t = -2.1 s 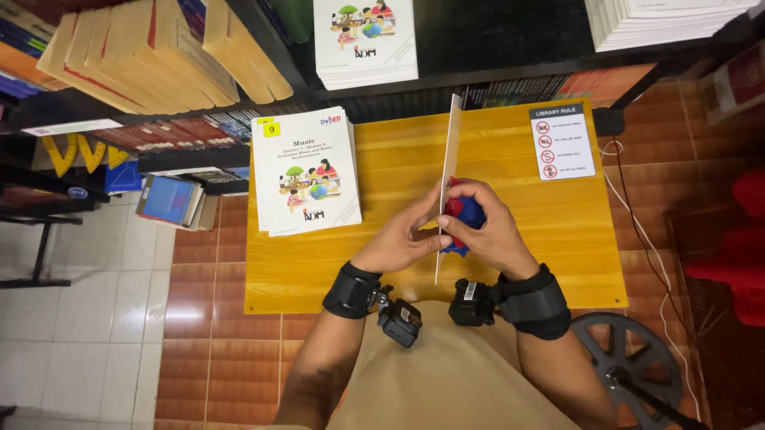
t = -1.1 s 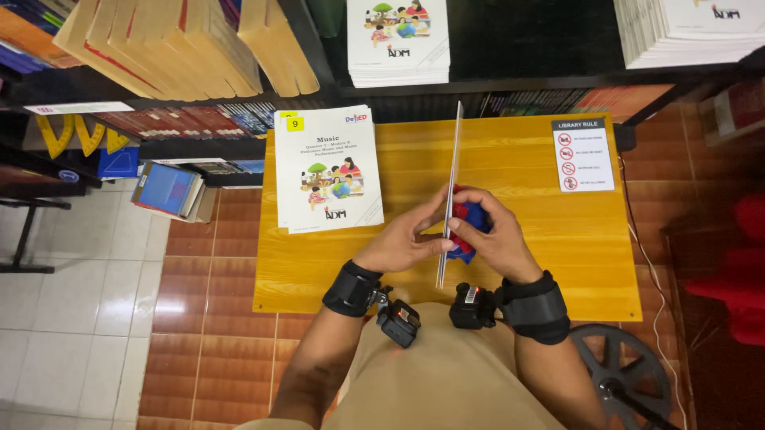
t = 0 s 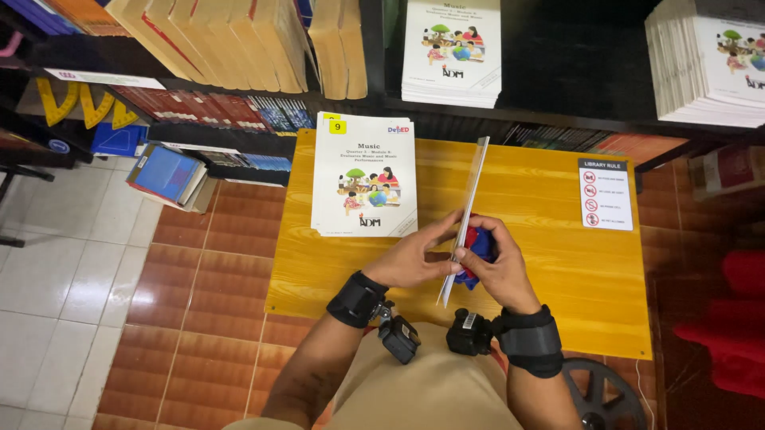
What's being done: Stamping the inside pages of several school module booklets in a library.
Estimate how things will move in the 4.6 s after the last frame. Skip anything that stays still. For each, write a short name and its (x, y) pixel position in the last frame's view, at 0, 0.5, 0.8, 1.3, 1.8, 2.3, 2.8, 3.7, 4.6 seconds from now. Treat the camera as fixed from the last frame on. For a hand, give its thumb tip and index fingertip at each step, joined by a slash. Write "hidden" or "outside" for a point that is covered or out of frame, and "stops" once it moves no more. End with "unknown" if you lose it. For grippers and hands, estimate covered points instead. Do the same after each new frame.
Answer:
white Music module booklet: (465, 217) (465, 214) (469, 197) (462, 181) (465, 185) (467, 187) (471, 190) (473, 194) (487, 208)
red and blue cloth: (477, 248) (479, 250) (512, 243) (547, 233) (558, 237) (554, 244) (560, 249) (567, 256) (494, 253)
left hand: (458, 269)/(459, 209) (446, 259)/(451, 210) (417, 237)/(431, 196) (382, 222)/(394, 185) (383, 222)/(394, 188) (386, 224)/(397, 188) (382, 221)/(396, 183) (381, 221)/(394, 188) (468, 255)/(477, 207)
right hand: (457, 251)/(468, 224) (461, 248)/(469, 222) (500, 237)/(508, 215) (533, 223)/(543, 208) (543, 228)/(553, 212) (536, 236)/(550, 221) (544, 243)/(559, 227) (551, 249)/(564, 233) (478, 244)/(492, 225)

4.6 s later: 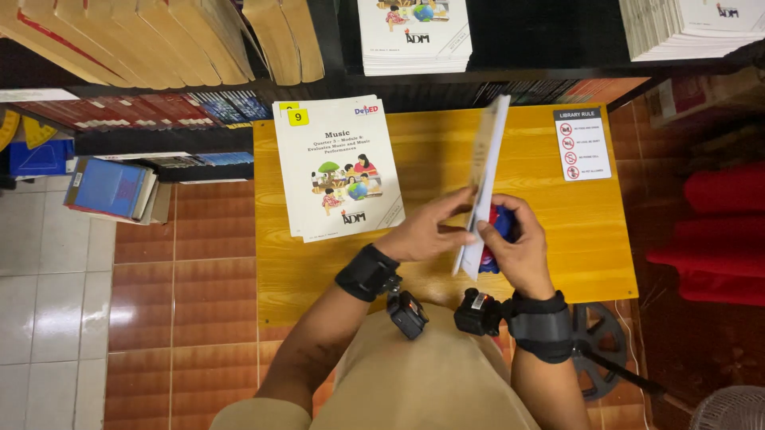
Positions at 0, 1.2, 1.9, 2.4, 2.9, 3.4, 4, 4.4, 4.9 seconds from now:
white Music module booklet: (484, 185) (489, 75) outside outside outside outside outside outside outside
red and blue cloth: (497, 232) (534, 152) (495, 91) (478, 49) (474, 38) (476, 31) (476, 38) (479, 41) (481, 109)
left hand: (471, 238)/(472, 185) (402, 143)/(402, 114) (377, 84)/(351, 59) (370, 67)/(354, 38) (363, 49)/(349, 29) (359, 50)/(341, 34) (362, 51)/(348, 32) (367, 51)/(355, 30) (354, 108)/(352, 89)
right hand: (480, 225)/(491, 202) (524, 141)/(536, 124) (474, 93)/(485, 64) (458, 48)/(466, 30) (453, 38)/(465, 15) (456, 28)/(468, 6) (457, 36)/(467, 15) (461, 36)/(471, 19) (473, 92)/(477, 81)

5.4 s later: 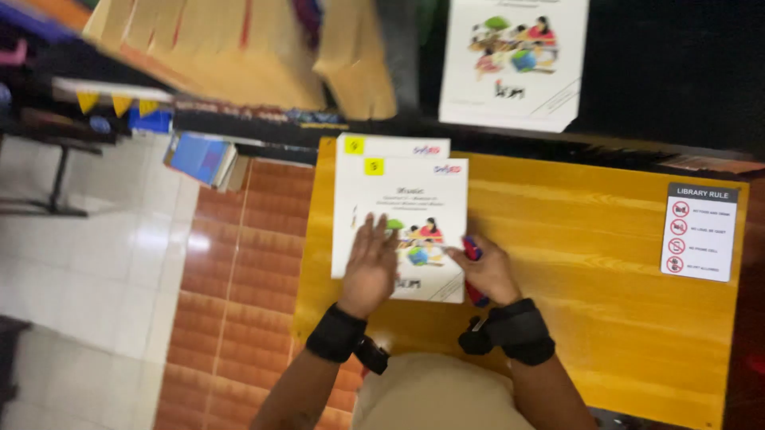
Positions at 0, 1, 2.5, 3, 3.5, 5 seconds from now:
white Music module booklet: (411, 231) (472, 271) (501, 291) (474, 290) (465, 276) (497, 293)
red and blue cloth: (475, 260) (538, 318) (582, 261) (548, 256) (458, 267) (558, 261)
left hand: (392, 260)/(394, 231) (415, 278)/(421, 246) (460, 303)/(465, 273) (437, 292)/(446, 260) (434, 286)/(446, 266) (456, 300)/(466, 273)
right hand: (449, 250)/(464, 243) (521, 299)/(528, 292) (568, 268)/(592, 250) (547, 263)/(569, 244) (473, 282)/(462, 265) (565, 271)/(571, 249)

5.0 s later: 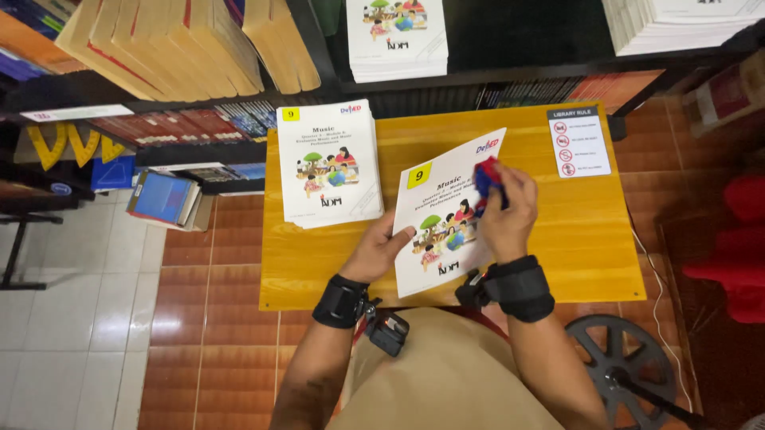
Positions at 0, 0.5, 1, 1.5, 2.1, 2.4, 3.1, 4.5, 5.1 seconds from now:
white Music module booklet: (446, 215) (448, 206) (447, 187) (441, 180) (435, 180) (431, 179) (463, 161) (448, 160) (435, 158)
red and blue cloth: (489, 182) (437, 206) (425, 211) (456, 178) (459, 180) (460, 183) (430, 193) (447, 201) (488, 184)
left hand: (413, 231)/(419, 209) (420, 229)/(428, 204) (402, 215)/(421, 187) (407, 199)/(417, 185) (397, 189)/(410, 177) (396, 188)/(408, 176) (422, 205)/(433, 180) (410, 196)/(420, 183) (402, 196)/(411, 180)
right hand: (496, 191)/(496, 167) (453, 224)/(436, 200) (434, 222)/(415, 209) (466, 197)/(450, 169) (470, 196)/(454, 170) (473, 198)/(459, 172) (440, 206)/(423, 187) (461, 212)/(440, 192) (497, 199)/(485, 172)

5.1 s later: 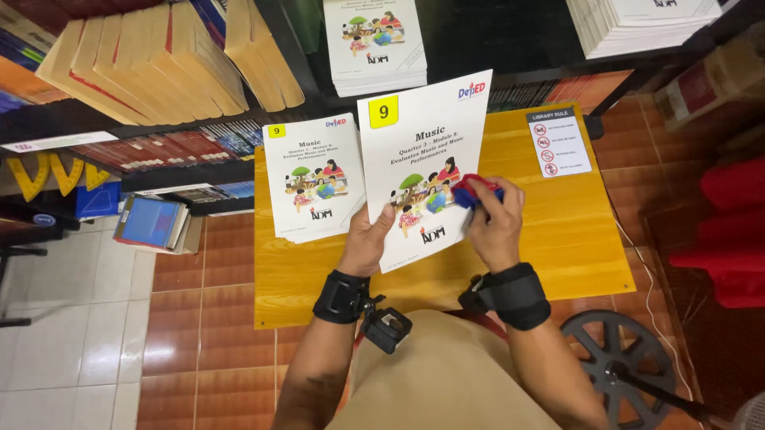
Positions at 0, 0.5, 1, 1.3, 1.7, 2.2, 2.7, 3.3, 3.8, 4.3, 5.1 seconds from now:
white Music module booklet: (422, 170) (426, 170) (435, 161) (425, 157) (420, 154) (420, 154) (436, 161) (443, 188) (439, 194) (431, 222) (448, 223)
red and blue cloth: (475, 192) (458, 199) (413, 227) (419, 223) (418, 235) (446, 219) (431, 220) (455, 193) (487, 196) (517, 215) (453, 186)
left hand: (391, 208)/(399, 192) (397, 207)/(403, 190) (394, 201)/(410, 200) (386, 195)/(402, 183) (387, 193)/(395, 179) (383, 193)/(395, 179) (403, 197)/(417, 187) (442, 232)/(442, 189) (413, 200)/(399, 164) (389, 212)/(392, 195) (438, 231)/(444, 211)
right hand: (484, 207)/(471, 181) (472, 218)/(453, 189) (425, 242)/(401, 228) (436, 239)/(408, 223) (433, 258)/(403, 235) (463, 230)/(439, 212) (447, 229)/(423, 214) (455, 189)/(464, 164) (467, 208)/(479, 184) (496, 220)/(502, 199) (450, 201)/(446, 176)

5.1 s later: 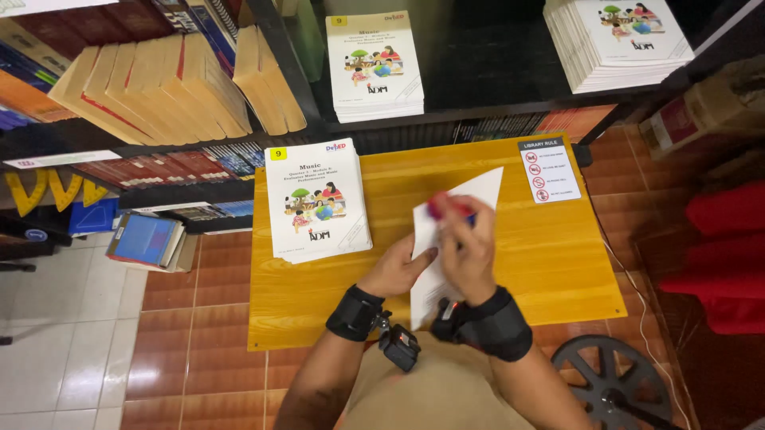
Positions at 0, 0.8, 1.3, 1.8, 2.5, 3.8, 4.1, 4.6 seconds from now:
red and blue cloth: (449, 209) (440, 223) (430, 236) (469, 203) (490, 205) (442, 228) (455, 208) (436, 232)
left hand: (434, 253)/(441, 233) (433, 252)/(440, 234) (422, 252)/(430, 231) (421, 249)/(429, 235) (419, 251)/(429, 236) (419, 245)/(429, 233) (423, 245)/(433, 233) (426, 249)/(436, 231)
right hand: (447, 223)/(443, 199) (448, 238)/(432, 221) (439, 246)/(421, 236) (474, 216)/(465, 194) (492, 210)/(499, 190) (450, 240)/(436, 224) (457, 230)/(456, 199) (453, 249)/(431, 224)

